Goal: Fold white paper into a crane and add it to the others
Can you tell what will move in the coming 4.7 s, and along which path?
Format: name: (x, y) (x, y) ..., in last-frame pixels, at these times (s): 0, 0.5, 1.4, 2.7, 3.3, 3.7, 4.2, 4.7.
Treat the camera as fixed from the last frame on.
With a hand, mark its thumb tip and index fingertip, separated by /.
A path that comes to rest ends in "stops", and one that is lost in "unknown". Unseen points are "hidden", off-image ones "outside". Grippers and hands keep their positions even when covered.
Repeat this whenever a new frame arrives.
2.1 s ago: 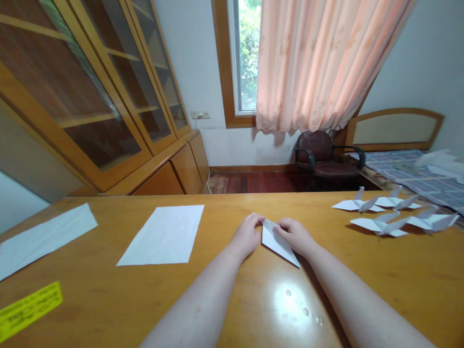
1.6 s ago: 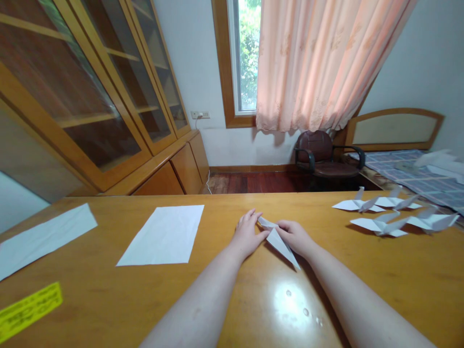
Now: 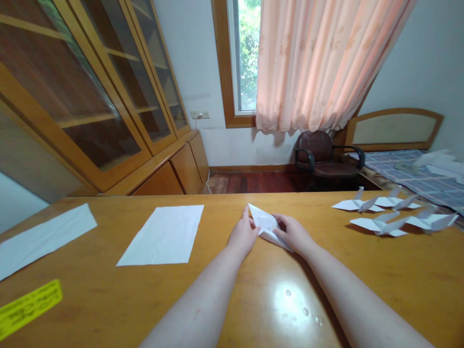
left hand: (258, 228)/(248, 205) (258, 228)/(256, 214) (265, 236)/(265, 223) (276, 253)/(277, 240) (270, 240)/(271, 241) (269, 238)/(267, 239) (260, 227)/(262, 230) (261, 227)/(262, 229)
right hand: (275, 230)/(270, 218) (275, 230)/(270, 224) (273, 230)/(271, 221) (273, 228)/(268, 225) (273, 225)/(268, 227) (274, 223)/(269, 225) (282, 218)/(272, 224) (277, 232)/(270, 228)

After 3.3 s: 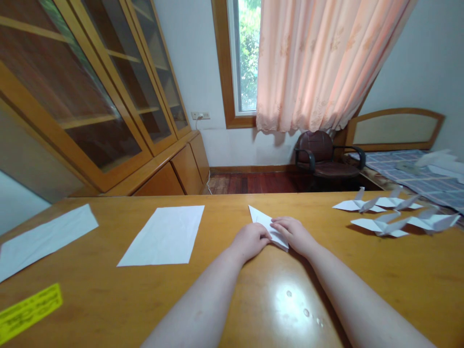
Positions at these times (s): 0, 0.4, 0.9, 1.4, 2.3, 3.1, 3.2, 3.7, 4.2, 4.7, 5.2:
left hand: (271, 240)/(272, 242) (270, 238)/(268, 239) (261, 228)/(263, 230) (262, 228)/(263, 230) (261, 232)/(267, 226) (257, 230)/(264, 225) (258, 229)/(263, 226) (258, 228)/(257, 232) (258, 227)/(257, 230) (258, 227)/(257, 231) (261, 228)/(260, 233)
right hand: (274, 225)/(269, 228) (275, 224)/(270, 225) (283, 218)/(273, 224) (278, 232)/(271, 229) (275, 228)/(275, 233) (278, 225)/(278, 230) (279, 224)/(279, 230) (281, 220)/(284, 228) (279, 220)/(284, 233) (275, 227)/(275, 225) (276, 229)/(278, 232)

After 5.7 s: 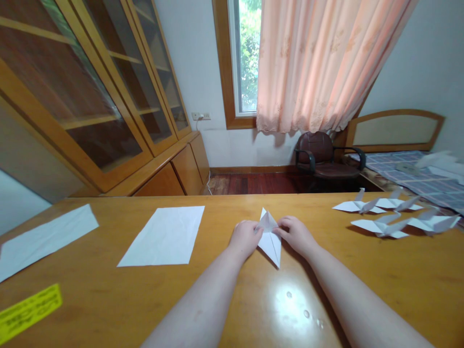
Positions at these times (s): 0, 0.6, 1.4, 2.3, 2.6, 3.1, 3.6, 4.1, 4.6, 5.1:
left hand: (263, 229)/(262, 235) (264, 230)/(262, 236) (264, 229)/(263, 234) (263, 230)/(263, 234) (263, 229)/(263, 234) (260, 221)/(265, 226) (260, 227)/(267, 223) (270, 233)/(274, 222) (269, 235)/(273, 226) (265, 236)/(267, 233)

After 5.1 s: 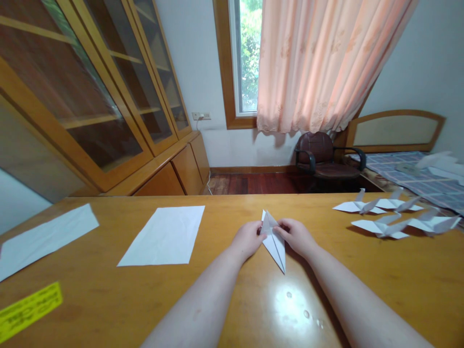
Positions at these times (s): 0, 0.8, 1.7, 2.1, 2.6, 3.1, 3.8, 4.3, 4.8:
left hand: (265, 236)/(267, 233) (264, 233)/(263, 233) (255, 229)/(254, 210) (261, 234)/(267, 222) (268, 238)/(268, 221) (269, 238)/(266, 221) (260, 230)/(250, 214) (257, 229)/(248, 212) (259, 231)/(258, 215)
right hand: (275, 228)/(275, 232) (270, 249)/(268, 226) (272, 240)/(269, 220) (270, 243)/(265, 222) (270, 240)/(266, 221) (270, 246)/(266, 222) (278, 261)/(268, 224) (272, 243)/(268, 224) (274, 237)/(271, 228)

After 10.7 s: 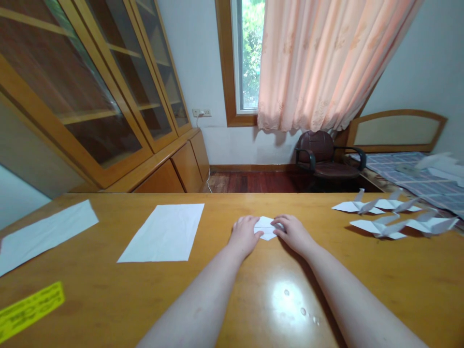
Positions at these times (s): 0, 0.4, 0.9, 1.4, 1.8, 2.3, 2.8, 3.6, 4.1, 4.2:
left hand: (263, 233)/(261, 221) (258, 229)/(261, 228) (264, 234)/(266, 225) (268, 235)/(266, 231) (268, 235)/(267, 231) (265, 235)/(267, 231) (266, 237)/(266, 230) (264, 236)/(264, 230) stops
right hand: (276, 231)/(272, 226) (272, 236)/(271, 232) (277, 231)/(268, 227) (270, 235)/(270, 238) (270, 233)/(272, 237) (272, 232)/(275, 232) (277, 228)/(278, 217) (274, 235)/(269, 229) (272, 241)/(270, 232) (272, 241)/(271, 231)

